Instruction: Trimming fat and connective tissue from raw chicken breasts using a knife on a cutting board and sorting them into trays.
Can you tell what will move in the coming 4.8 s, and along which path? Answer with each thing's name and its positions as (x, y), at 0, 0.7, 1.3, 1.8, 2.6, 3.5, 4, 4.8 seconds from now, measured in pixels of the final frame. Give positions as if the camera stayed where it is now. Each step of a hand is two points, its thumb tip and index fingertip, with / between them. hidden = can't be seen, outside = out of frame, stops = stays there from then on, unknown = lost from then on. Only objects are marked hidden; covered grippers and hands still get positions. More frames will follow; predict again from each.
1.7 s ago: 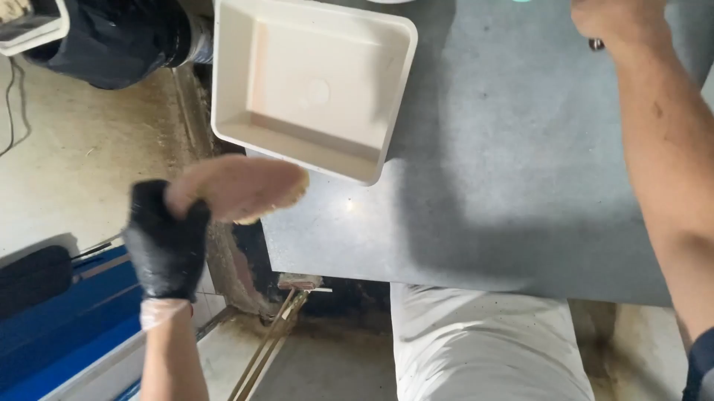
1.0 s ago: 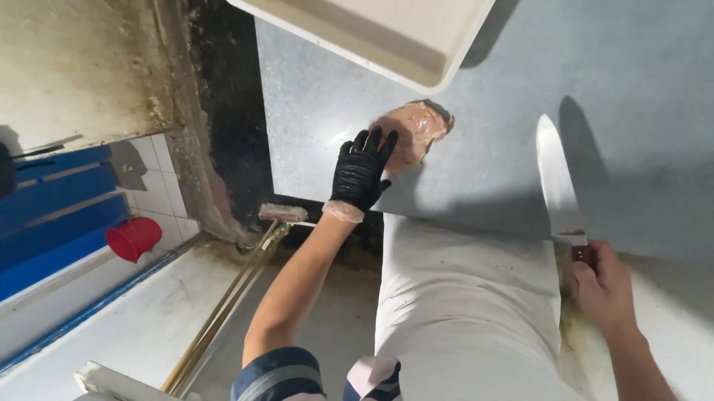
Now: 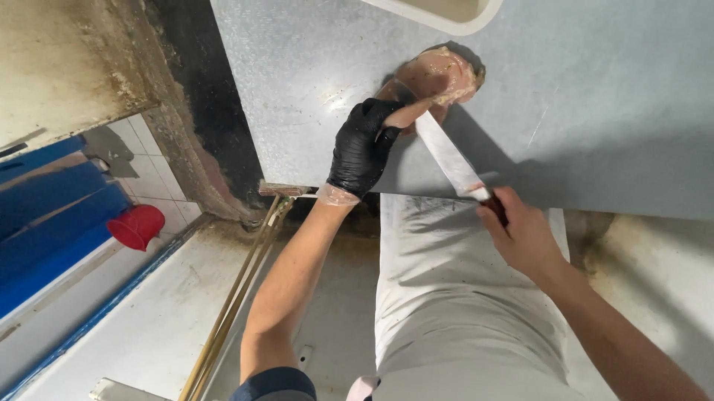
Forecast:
wooden-handled chef's knife: (457, 165) (397, 157) (606, 184) (582, 149) (561, 162) (577, 198) (608, 192) (581, 196)
raw chicken breast: (435, 80) (418, 97) stops
small chicken tenderloin strip: (409, 113) (367, 122) (498, 129) (530, 93) (532, 96) (546, 125) (536, 136) (517, 134)
left hand: (395, 124)/(397, 109) (367, 130)/(362, 119) (493, 171)/(461, 114) (527, 120)/(523, 76) (542, 117)/(517, 75) (542, 119)/(530, 75) (534, 131)/(520, 109) (504, 137)/(498, 125)
right hand: (481, 207)/(489, 207) (432, 192)/(441, 189) (638, 254)/(640, 236) (622, 211)/(626, 201) (589, 213)/(594, 207) (609, 255)/(619, 235) (642, 256)/(648, 244) (621, 257)/(626, 236)

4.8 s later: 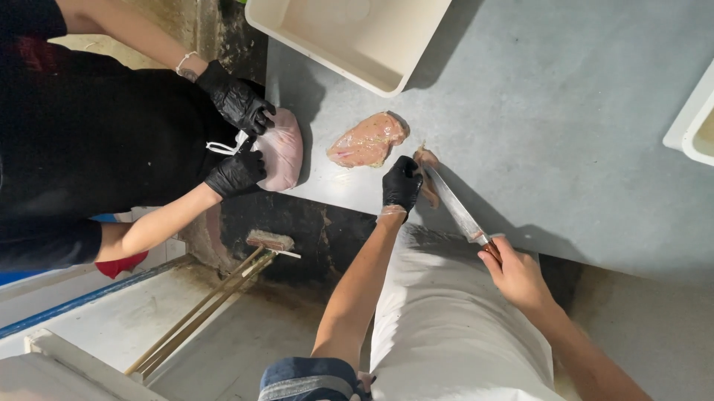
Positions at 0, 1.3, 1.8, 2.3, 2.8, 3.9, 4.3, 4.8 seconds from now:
wooden-handled chef's knife: (457, 212) (472, 239) (552, 144) (635, 95) (661, 106) outside outside outside
green cutting board: hidden hidden hidden outside outside (507, 149) (508, 145) (525, 163)
large stained white tray: (694, 123) (694, 123) (694, 123) (694, 123) (694, 123) outside outside outside
left hand: (420, 177)/(416, 168) (415, 171)/(416, 169) (419, 155)/(409, 129) (624, 13)/outside (666, 15)/(655, 0) (466, 214)/(461, 204) (464, 231)/(466, 211) (458, 211)/(460, 211)
right hand: (481, 256)/(489, 248) (501, 280)/(514, 290) (548, 201)/(553, 200) (591, 152)/(607, 157) (613, 153)/(617, 162) (701, 306)/outside (662, 315)/(681, 325) outside

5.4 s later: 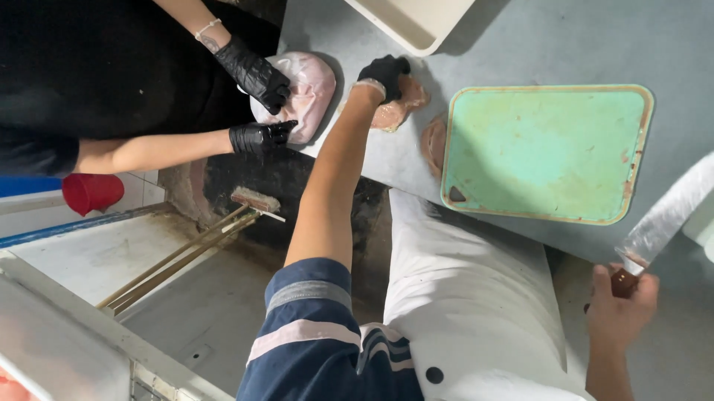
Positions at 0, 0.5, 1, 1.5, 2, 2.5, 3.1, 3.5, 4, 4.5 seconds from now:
wooden-handled chef's knife: (660, 225) (658, 219) (659, 216) (559, 219) (604, 200) (579, 219) (613, 176) (549, 213) (541, 200) (512, 215)
raw chicken breast: (397, 102) (393, 109) (556, 144) (550, 142) (552, 143) (547, 176) stops
left hand: (401, 90)/(407, 66) (401, 100)/(398, 97) (526, 136)/(536, 120) (501, 155)/(502, 153) (539, 132)/(575, 127) (566, 183)/(604, 166) (555, 185)/(596, 164) (555, 193)/(594, 175) (564, 205)/(603, 180) (559, 213)/(605, 180)
right hand: (606, 267)/(619, 271) (600, 272)/(611, 275) (606, 273)/(618, 287) (567, 272)/(570, 282) (589, 256)/(601, 236) (558, 272)/(576, 254) (570, 223)/(593, 206) (533, 255)/(552, 235) (526, 232)/(544, 210) (498, 249)/(518, 230)

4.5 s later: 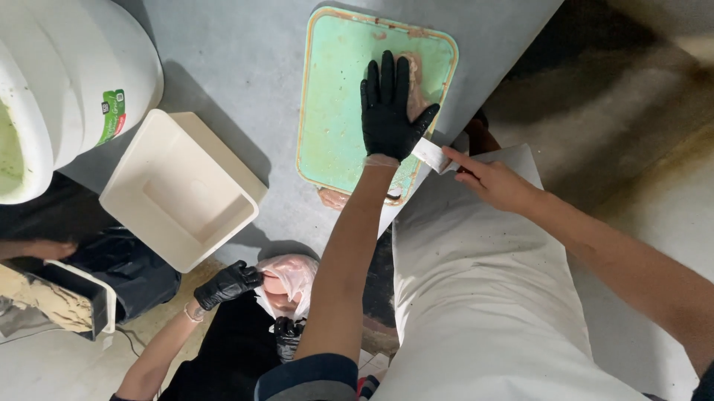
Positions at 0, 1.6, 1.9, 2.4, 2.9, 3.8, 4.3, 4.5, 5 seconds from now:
wooden-handled chef's knife: (427, 154) (359, 146) (415, 201) (410, 194) (394, 189) (443, 105) (438, 87) (421, 71) (426, 108)
thin raw chicken slice: hidden (353, 131) (323, 159) (352, 170) (354, 159) (160, 190) stops
left hand: (438, 104)/(403, 61) (302, 146)/(293, 141) (280, 193)/(270, 188) (339, 203)/(322, 207) (335, 202)/(337, 195) (411, 126)/(397, 92) (427, 102)/(404, 64) stops
right hand: (462, 179)/(447, 150) (410, 186)/(398, 158) (461, 237)/(445, 207) (461, 230)/(445, 198) (448, 226)/(433, 186) (497, 152)/(484, 123) (485, 126)/(470, 100) (467, 115)/(453, 86) (461, 134)/(445, 106)

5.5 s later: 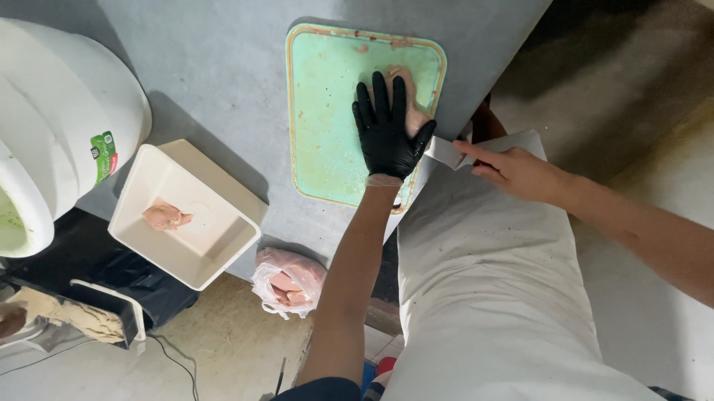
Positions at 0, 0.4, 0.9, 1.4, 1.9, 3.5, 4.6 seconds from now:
wooden-handled chef's knife: (440, 150) (416, 146) (434, 178) (444, 215) (456, 226) (429, 217) (476, 148)
raw chicken breast: (404, 109) (404, 109) (404, 109) (404, 109) (404, 109) (404, 109) (304, 215)
thin raw chicken slice: hidden hidden hidden hidden (358, 136) (202, 246) (215, 213)
left hand: (436, 122)/(399, 80) (439, 123)/(399, 76) (444, 128)/(404, 84) (404, 117)/(391, 85) (340, 130)/(338, 118) (170, 301)/(163, 303) (295, 234)/(278, 220)
right hand: (478, 168)/(456, 144) (451, 161)/(433, 142) (470, 200)/(451, 171) (485, 236)/(465, 212) (509, 236)/(482, 218) (479, 246)/(462, 218) (516, 202)/(514, 159)

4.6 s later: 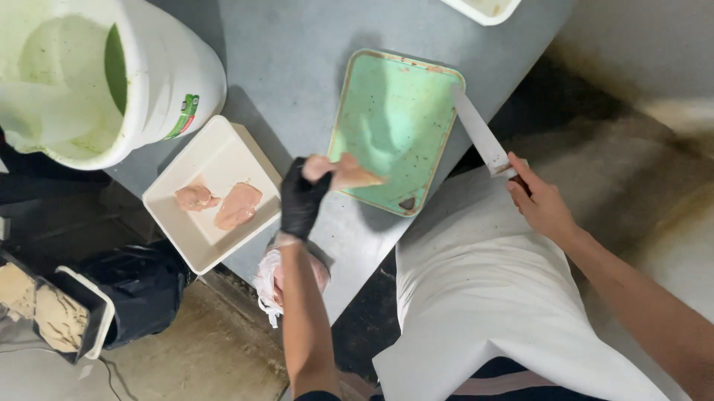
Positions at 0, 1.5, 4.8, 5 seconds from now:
wooden-handled chef's knife: (484, 139) (395, 196) hidden (506, 122)
raw chicken breast: (340, 172) (231, 203) stops
raw chicken breast: hidden (301, 261) (373, 163) (372, 162)
left hand: (336, 171)/(325, 158) (290, 266)/(295, 268) (395, 174)/(366, 157) (397, 187)/(373, 170)
right hand: (513, 183)/(513, 152) (438, 225)/(430, 193) unknown

